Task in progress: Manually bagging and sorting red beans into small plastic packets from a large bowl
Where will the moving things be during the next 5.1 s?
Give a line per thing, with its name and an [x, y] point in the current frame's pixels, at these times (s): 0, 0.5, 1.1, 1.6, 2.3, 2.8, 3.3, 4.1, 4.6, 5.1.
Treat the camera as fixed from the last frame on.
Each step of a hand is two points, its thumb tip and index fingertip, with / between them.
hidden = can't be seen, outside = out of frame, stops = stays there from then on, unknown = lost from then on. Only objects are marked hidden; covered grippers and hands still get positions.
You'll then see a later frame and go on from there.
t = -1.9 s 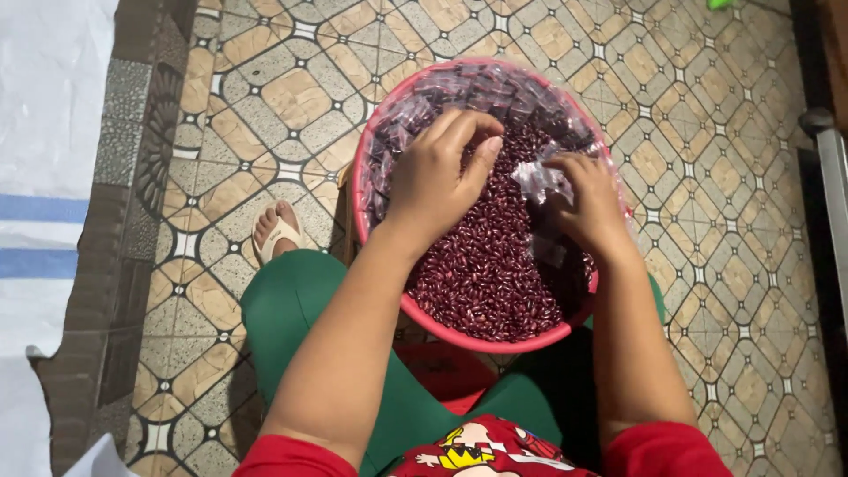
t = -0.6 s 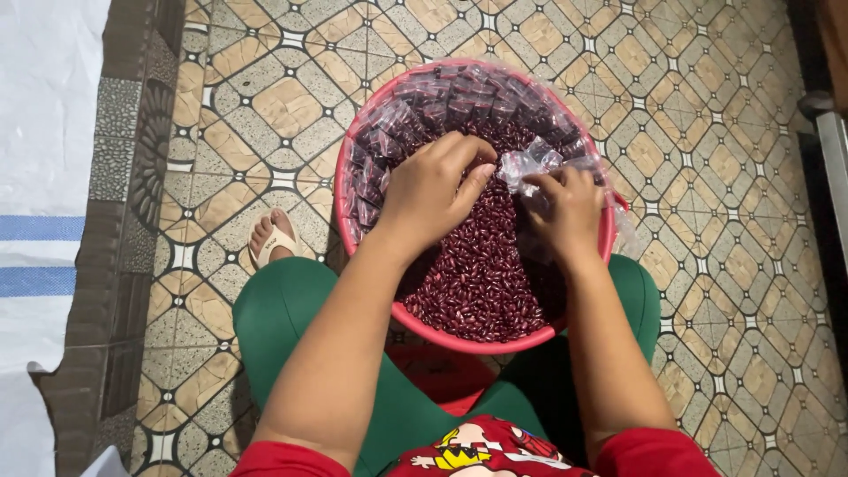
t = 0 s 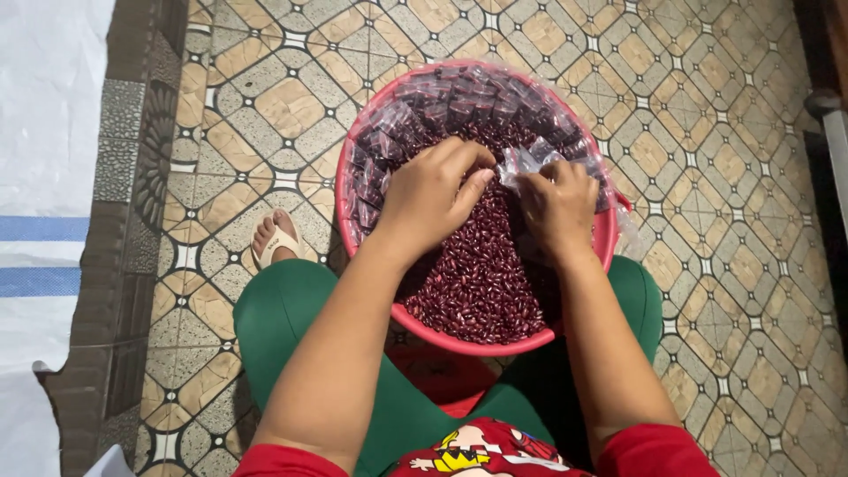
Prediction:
small clear plastic packet: [525, 178] [505, 192] [513, 206] [512, 207] [512, 205] [511, 209] [513, 207] [516, 207] [496, 176] [482, 138]
left hand: [485, 179]/[488, 165] [505, 197]/[501, 188] [520, 216]/[514, 210] [520, 214]/[508, 213] [523, 218]/[509, 211] [517, 220]/[511, 207] [521, 219]/[516, 206] [528, 218]/[521, 206] [502, 185]/[496, 176] [498, 146]/[485, 135]
right hand: [523, 194]/[521, 182] [507, 204]/[508, 197] [524, 202]/[514, 207] [522, 212]/[519, 208] [516, 215]/[518, 214] [523, 221]/[522, 219] [519, 222]/[519, 220] [521, 221]/[524, 218] [517, 218]/[518, 187] [442, 283]/[435, 239]

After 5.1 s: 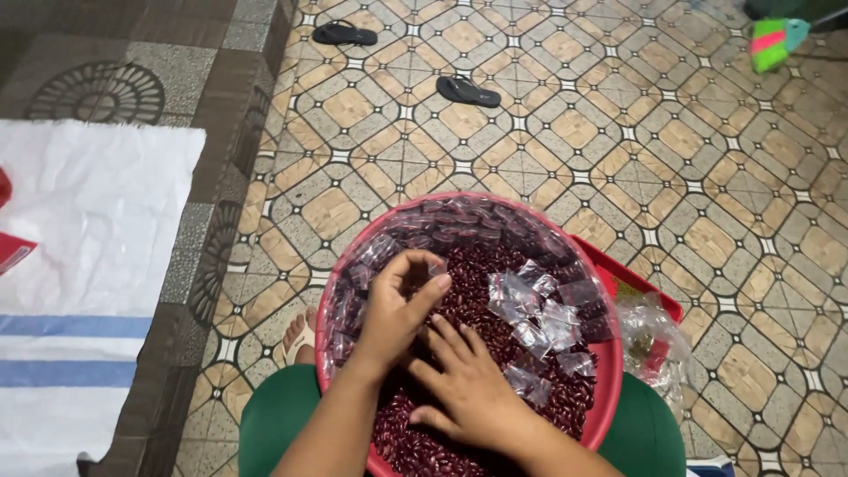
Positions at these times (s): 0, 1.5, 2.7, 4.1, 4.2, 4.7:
small clear plastic packet: [435, 273] [440, 272] [485, 337] [489, 330] stops
left hand: [447, 283]/[443, 266] [450, 284]/[446, 268] [489, 354]/[487, 326] [494, 347]/[486, 315] stops
right hand: [412, 409]/[414, 357] [474, 324]/[493, 357] [571, 266]/[562, 310] [572, 267]/[554, 309] [574, 268]/[555, 311] [567, 270]/[548, 314]

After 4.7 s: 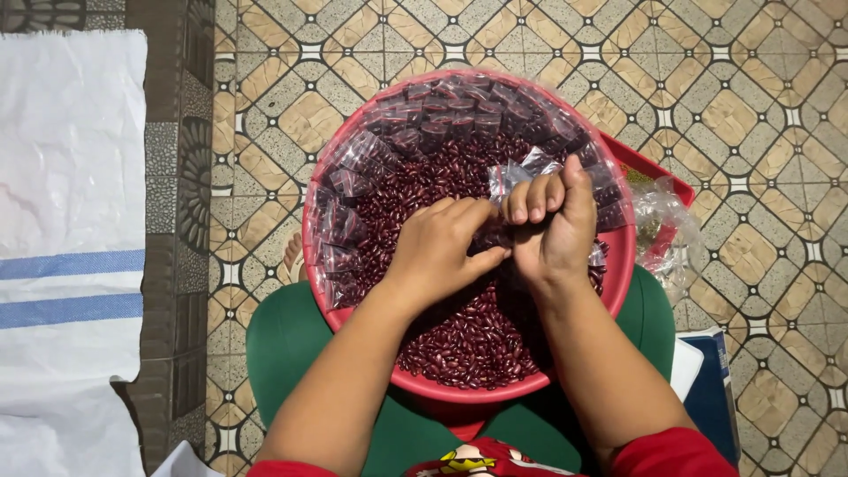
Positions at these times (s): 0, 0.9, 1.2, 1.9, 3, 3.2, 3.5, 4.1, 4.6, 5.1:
small clear plastic packet: [496, 236] [485, 222] [482, 215] [471, 216] [475, 199] stops
left hand: [503, 254]/[492, 217] [490, 242]/[490, 212] [477, 222]/[488, 210] [474, 217]/[479, 210] [460, 194]/[470, 197] [460, 195]/[478, 218] [456, 190]/[483, 213] [457, 192]/[484, 209] [462, 194]/[481, 211] [462, 194]/[476, 213]
right hand: [582, 162]/[560, 213] [555, 190]/[528, 205] [501, 210]/[488, 187] [471, 220]/[469, 208] [482, 201]/[482, 204] [477, 205]/[478, 207] [478, 202]/[483, 205] [473, 202]/[481, 195] [470, 203]/[472, 196] [463, 207]/[469, 208]

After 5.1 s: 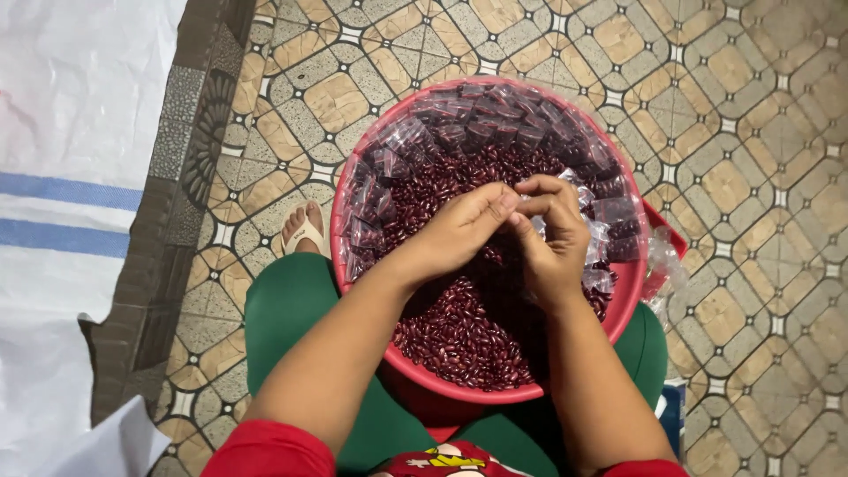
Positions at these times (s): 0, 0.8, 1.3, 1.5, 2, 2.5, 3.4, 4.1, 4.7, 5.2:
small clear plastic packet: [514, 207] [482, 144] [479, 154] [462, 157] [488, 135] [489, 144] hidden hidden hidden hidden
small clear plastic zip packet: hidden hidden hidden hidden hidden hidden hidden hidden [602, 187] [532, 222]
left hand: [511, 198]/[517, 220] [307, 78]/[322, 66] [313, 61]/[335, 51] [321, 63]/[343, 53] [431, 95]/[434, 92] [442, 136]/[449, 139] [424, 112]/[438, 86] [508, 173]/[522, 162] [527, 178]/[539, 168] [529, 236]/[529, 221]
right hand: [507, 212]/[510, 215] [484, 146]/[478, 137] [492, 150]/[480, 151] [472, 160]/[462, 157] [489, 135]/[481, 135] [506, 143]/[494, 140] [542, 133]/[541, 123] [611, 195]/[609, 187] [600, 191]/[602, 181] [548, 218]/[527, 211]

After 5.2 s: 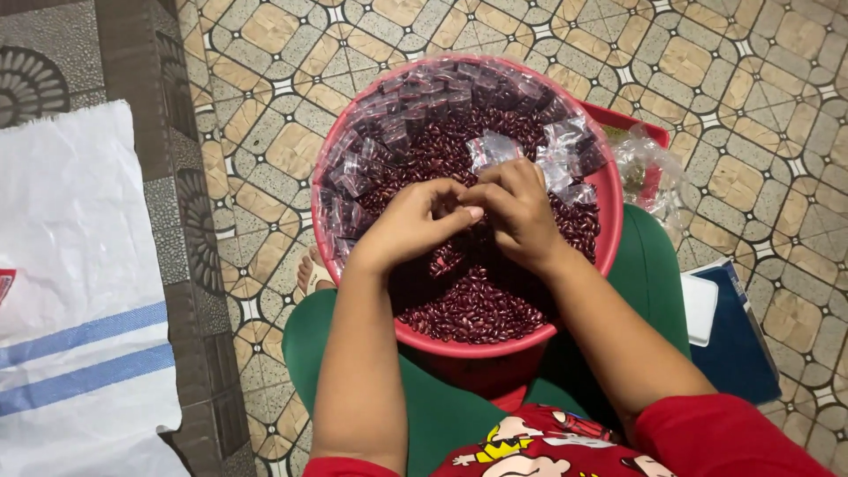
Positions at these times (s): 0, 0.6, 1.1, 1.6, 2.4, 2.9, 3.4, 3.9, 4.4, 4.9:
small clear plastic zip packet: [470, 205] [478, 204] [482, 204] [481, 213] [483, 218] [438, 158] [435, 157] [444, 180] [465, 229] [471, 229]
left hand: [471, 219]/[469, 206] [476, 216]/[480, 219] [486, 222]/[488, 204] [488, 237]/[487, 213] [485, 237]/[487, 211] [451, 176]/[444, 148] [454, 177]/[440, 147] [450, 200]/[441, 172] [470, 250]/[460, 231] [475, 251]/[464, 226]
right hand: [483, 196]/[462, 199] [483, 202]/[473, 200] [494, 203]/[492, 199] [491, 210]/[493, 213] [498, 210]/[496, 217] [436, 230]/[429, 204] [420, 245]/[443, 247] [507, 173]/[517, 203] [544, 151]/[547, 182] [542, 148]/[540, 186]

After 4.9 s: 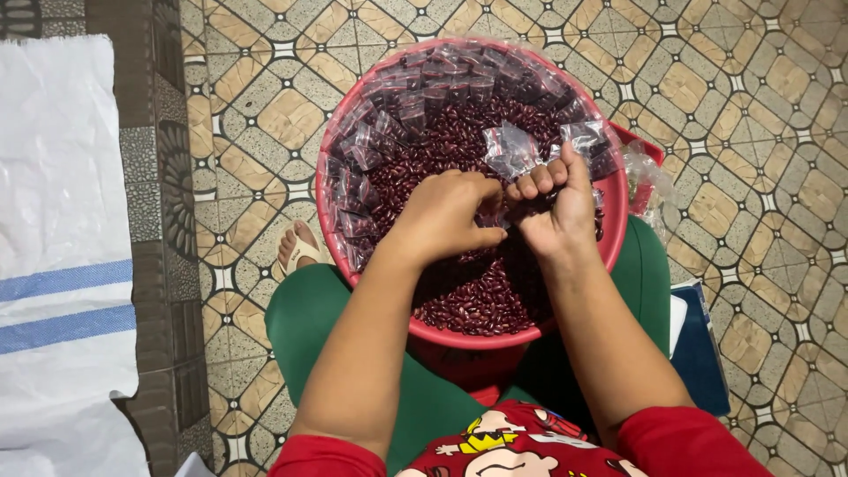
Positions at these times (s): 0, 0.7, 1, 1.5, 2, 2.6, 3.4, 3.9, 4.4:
small clear plastic zip packet: [494, 215] [494, 209] [494, 210] [494, 207] [496, 205] [498, 195] [518, 192] [522, 200] [519, 207]
left hand: [496, 238]/[487, 212] [501, 232]/[488, 208] [500, 229]/[488, 206] [499, 228]/[488, 211] [499, 226]/[490, 204] [499, 216]/[490, 192] [515, 203]/[513, 185] [516, 184]/[532, 202] [519, 198]/[525, 206]
right hand: [573, 144]/[566, 181] [582, 139]/[562, 170] [587, 140]/[567, 169] [590, 139]/[568, 170] [587, 141]/[565, 173] [555, 170]/[543, 181] [523, 187]/[524, 193] [535, 189]/[538, 196] [518, 203]/[524, 199]

